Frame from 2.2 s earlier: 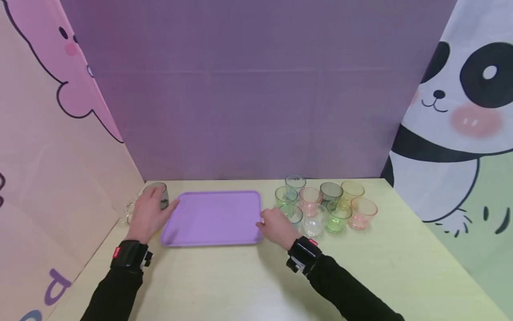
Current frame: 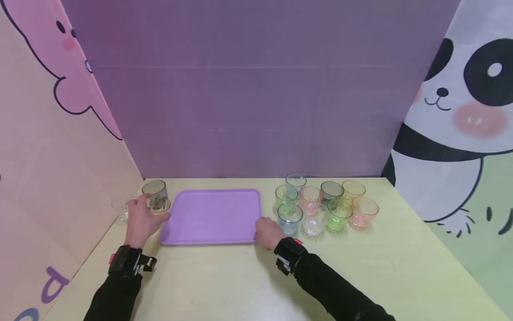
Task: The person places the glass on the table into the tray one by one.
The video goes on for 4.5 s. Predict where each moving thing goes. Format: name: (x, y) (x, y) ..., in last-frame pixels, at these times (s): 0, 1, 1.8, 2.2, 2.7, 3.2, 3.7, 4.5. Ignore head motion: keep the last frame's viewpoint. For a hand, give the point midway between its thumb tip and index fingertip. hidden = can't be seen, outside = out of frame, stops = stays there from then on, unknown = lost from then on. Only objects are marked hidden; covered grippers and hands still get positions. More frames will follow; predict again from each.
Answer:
yellow tinted glass: (159, 210) (187, 193) (185, 190) stops
left hand: (161, 205) (188, 188) (185, 186) (184, 187) (184, 187) (182, 187) (173, 195) (155, 190)

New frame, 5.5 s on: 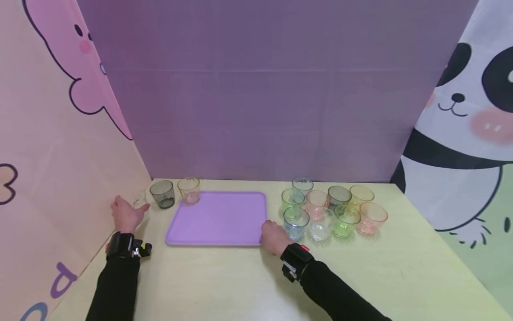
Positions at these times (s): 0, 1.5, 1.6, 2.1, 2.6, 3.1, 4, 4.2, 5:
clear glass: (137, 208) (147, 208) (149, 208) (161, 209) (172, 203) (178, 205) (183, 207) stops
left hand: (134, 201) (150, 200) (152, 200) (169, 201) (180, 197) (185, 199) (185, 201) (186, 201) (178, 193)

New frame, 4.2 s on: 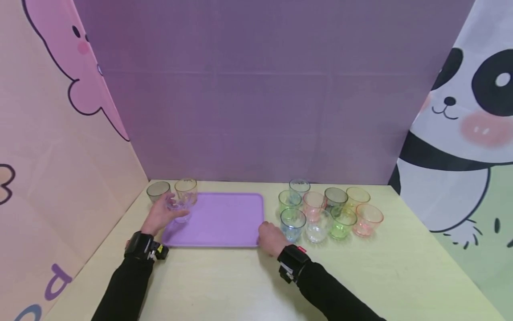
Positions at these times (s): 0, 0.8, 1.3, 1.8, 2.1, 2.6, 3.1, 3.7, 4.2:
smoky gray glass: (159, 194) (159, 194) (159, 194) (159, 194) (159, 194) (159, 194) (161, 195) (155, 198) (149, 207)
left hand: (183, 203) (176, 194) (160, 189) (151, 190) (148, 190) (156, 189) (160, 190) (154, 192) (149, 197)

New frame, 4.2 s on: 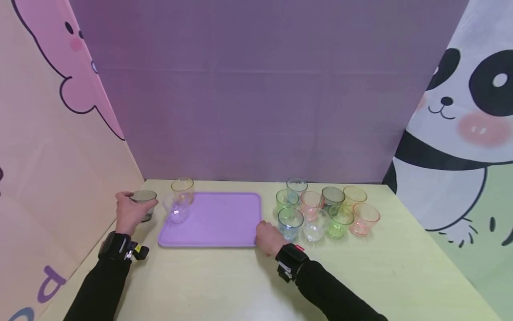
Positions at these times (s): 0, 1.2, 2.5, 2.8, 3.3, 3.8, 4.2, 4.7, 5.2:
smoky gray glass: (144, 206) (150, 211) (169, 227) stops
left hand: (145, 196) (157, 200) (172, 228) (172, 228) (166, 215) (157, 207) (159, 226) (161, 231) (162, 231)
right hand: (261, 236) (261, 236) (260, 236) (260, 236) (261, 235) (261, 238) (261, 239) (262, 237) (257, 226)

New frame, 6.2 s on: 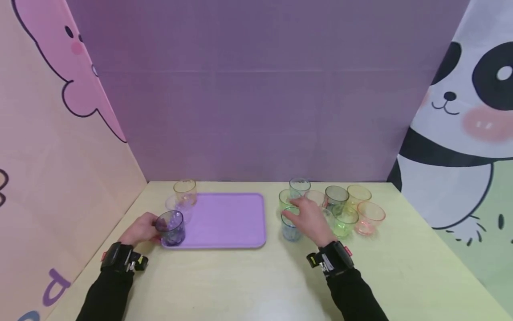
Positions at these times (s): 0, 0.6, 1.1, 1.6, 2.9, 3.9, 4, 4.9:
blue tinted glass: (292, 226) (292, 224) (283, 218) (264, 214) (218, 197) (207, 193) stops
right hand: (287, 207) (290, 219) (280, 213) (261, 209) (219, 192) (208, 190) stops

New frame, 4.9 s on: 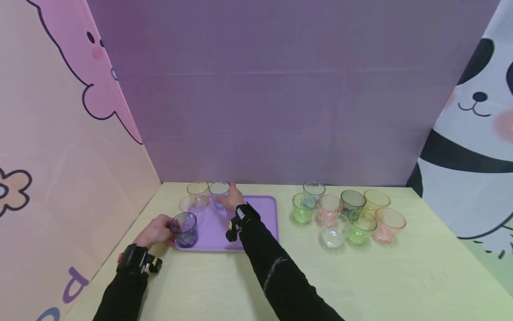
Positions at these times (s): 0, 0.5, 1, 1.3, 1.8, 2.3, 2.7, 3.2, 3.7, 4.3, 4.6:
clear glass: (335, 232) (335, 232) (335, 232) (335, 232) (335, 232) (335, 232) (335, 232) (335, 232) (335, 232) (331, 228) (326, 227)
right hand: (223, 189) (229, 193) (237, 197) (241, 202) (250, 211) (267, 208) (275, 210) (303, 204) (328, 209) (327, 219) (322, 222)

